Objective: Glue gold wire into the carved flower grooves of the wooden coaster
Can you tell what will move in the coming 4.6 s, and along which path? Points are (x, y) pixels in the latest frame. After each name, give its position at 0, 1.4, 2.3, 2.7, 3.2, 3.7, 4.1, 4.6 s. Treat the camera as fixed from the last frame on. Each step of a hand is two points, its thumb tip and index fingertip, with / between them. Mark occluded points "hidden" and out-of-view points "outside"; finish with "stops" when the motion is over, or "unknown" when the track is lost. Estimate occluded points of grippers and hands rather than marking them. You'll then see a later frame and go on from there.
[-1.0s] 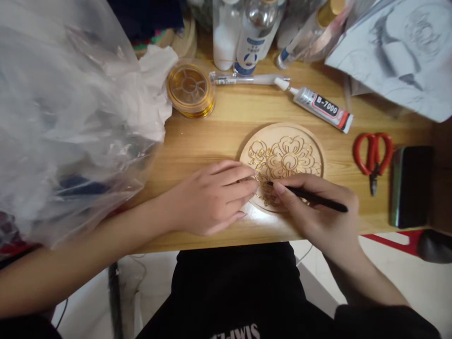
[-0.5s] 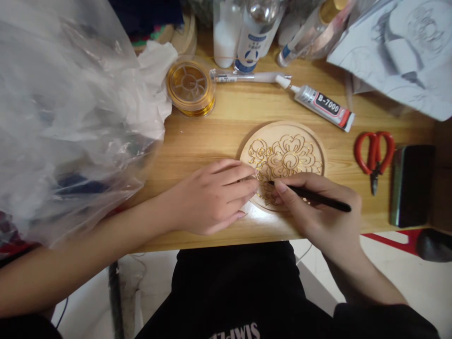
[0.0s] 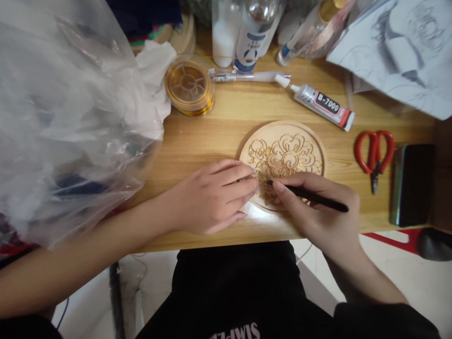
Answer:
black tweezers: (308, 195) (315, 200) (313, 187) (296, 207) (287, 201) (287, 200) (287, 201) (303, 197)
left hand: (247, 213)/(249, 197) (247, 214)/(250, 199) (244, 214)/(256, 196) (244, 212)/(257, 192) stops
right hand: (276, 189)/(276, 188) (282, 190)/(283, 187) (313, 181)/(301, 174) (288, 197)/(288, 190) (281, 190)/(282, 181) (282, 190)/(281, 181) (282, 191)/(279, 183) (298, 186)/(294, 178)

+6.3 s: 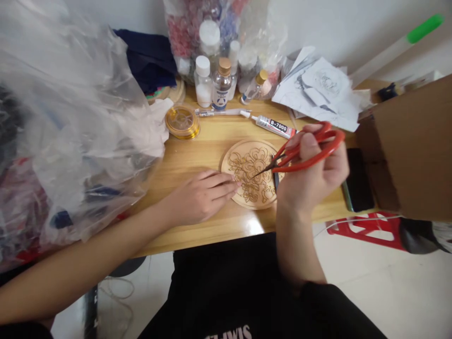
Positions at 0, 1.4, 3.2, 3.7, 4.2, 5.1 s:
red-handled scissors: (300, 155) (271, 169) (291, 167) hidden hidden (323, 173)
right hand: (312, 136)/(305, 141) (287, 154)/(272, 166) (307, 157)/(273, 163) unknown

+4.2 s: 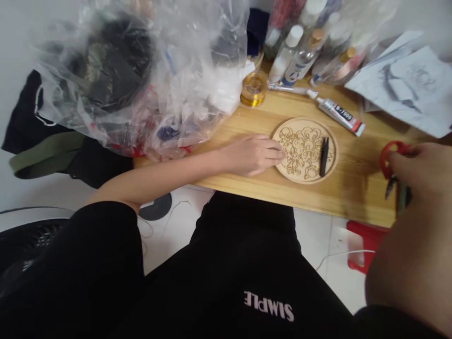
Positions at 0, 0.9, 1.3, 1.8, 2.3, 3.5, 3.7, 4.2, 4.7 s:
black tweezers: (324, 156) (324, 156) (324, 156) (324, 156) (323, 158) (341, 141) (342, 148) (320, 154) (330, 149)
red-handled scissors: hidden (382, 170) (382, 167) (377, 159) (382, 165) stops
left hand: (272, 164)/(285, 162) (273, 162)/(287, 158) (274, 162)/(287, 157) (274, 162)/(286, 157) (274, 160)/(285, 156) (270, 160)/(281, 154) (271, 160)/(281, 154) (271, 159)/(282, 154) (272, 163)/(291, 147)

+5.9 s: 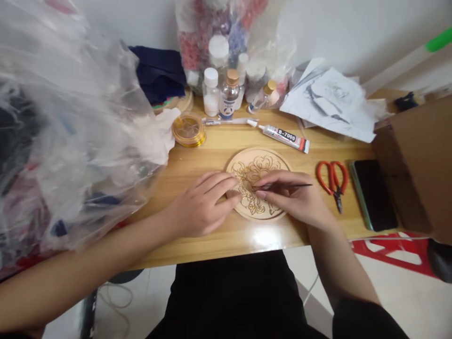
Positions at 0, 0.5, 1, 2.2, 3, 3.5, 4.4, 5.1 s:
right hand: (258, 195)/(257, 187) (256, 197)/(255, 194) (256, 196)/(254, 194) (256, 198)/(256, 196) (255, 197)/(254, 195) stops

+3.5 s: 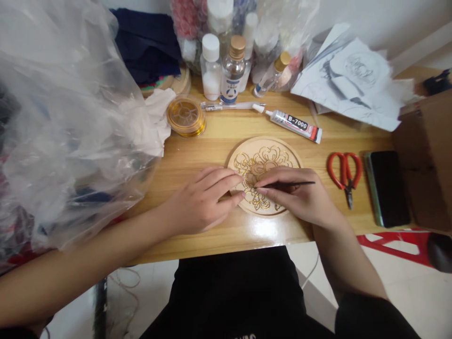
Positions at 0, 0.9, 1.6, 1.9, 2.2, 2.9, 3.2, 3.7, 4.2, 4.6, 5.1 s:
black tweezers: (284, 185) (284, 185) (283, 184) (285, 184) (302, 173) (317, 159) (318, 156) (321, 154) (323, 150) (323, 152) (327, 155)
left hand: (233, 201)/(241, 196) (235, 200)/(243, 195) (234, 201)/(242, 195) (235, 200)/(244, 194) (227, 190)/(236, 182) (219, 182)/(230, 179) (219, 182)/(229, 182) (218, 181)/(227, 182) (228, 201)/(234, 195) (230, 204)/(238, 199) (231, 203)/(241, 198)
right hand: (259, 193)/(258, 190) (259, 193)/(257, 190) (258, 193)/(258, 190) (258, 193)/(258, 189) (269, 178)/(271, 175) (297, 150)/(314, 154) (296, 146)/(307, 156) (295, 142)/(303, 154) (290, 147)/(294, 148) (291, 148)/(294, 151) (291, 162)/(292, 152)

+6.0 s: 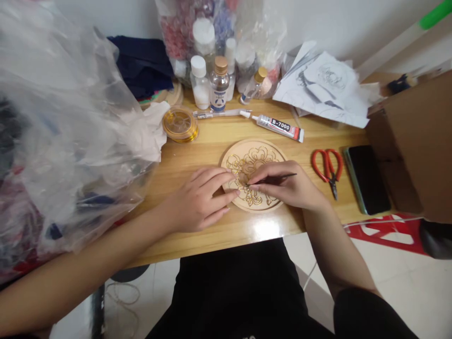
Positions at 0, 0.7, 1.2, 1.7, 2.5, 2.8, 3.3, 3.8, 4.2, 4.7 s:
black tweezers: (272, 179) (310, 150) (275, 174) (282, 165) (299, 165) (296, 173) stops
B-7000 glue tube: (280, 127) (280, 127) (280, 127) (280, 127) (280, 127) (279, 126) (287, 149) (266, 161) (310, 149) (310, 148)
small white glue cap: (245, 114) (245, 114) (245, 114) (245, 114) (245, 114) (245, 114) (237, 148) (220, 186) (221, 193) hidden
left hand: (225, 206)/(237, 195) (225, 200)/(235, 191) (225, 200)/(234, 192) (225, 200)/(236, 191) (221, 196)/(232, 190) (220, 195)/(231, 190) (221, 189)/(215, 156) (223, 189)/(215, 191) (221, 192)/(221, 194) (223, 199)/(235, 190)
right hand: (252, 189)/(250, 187) (281, 149)/(284, 152) (253, 186)/(252, 181) (258, 170)/(258, 166) (309, 177)/(284, 158) (294, 140)/(286, 128) (289, 160)/(285, 146) (300, 150)/(282, 145) (334, 109)/(296, 143) (342, 105)/(298, 139)

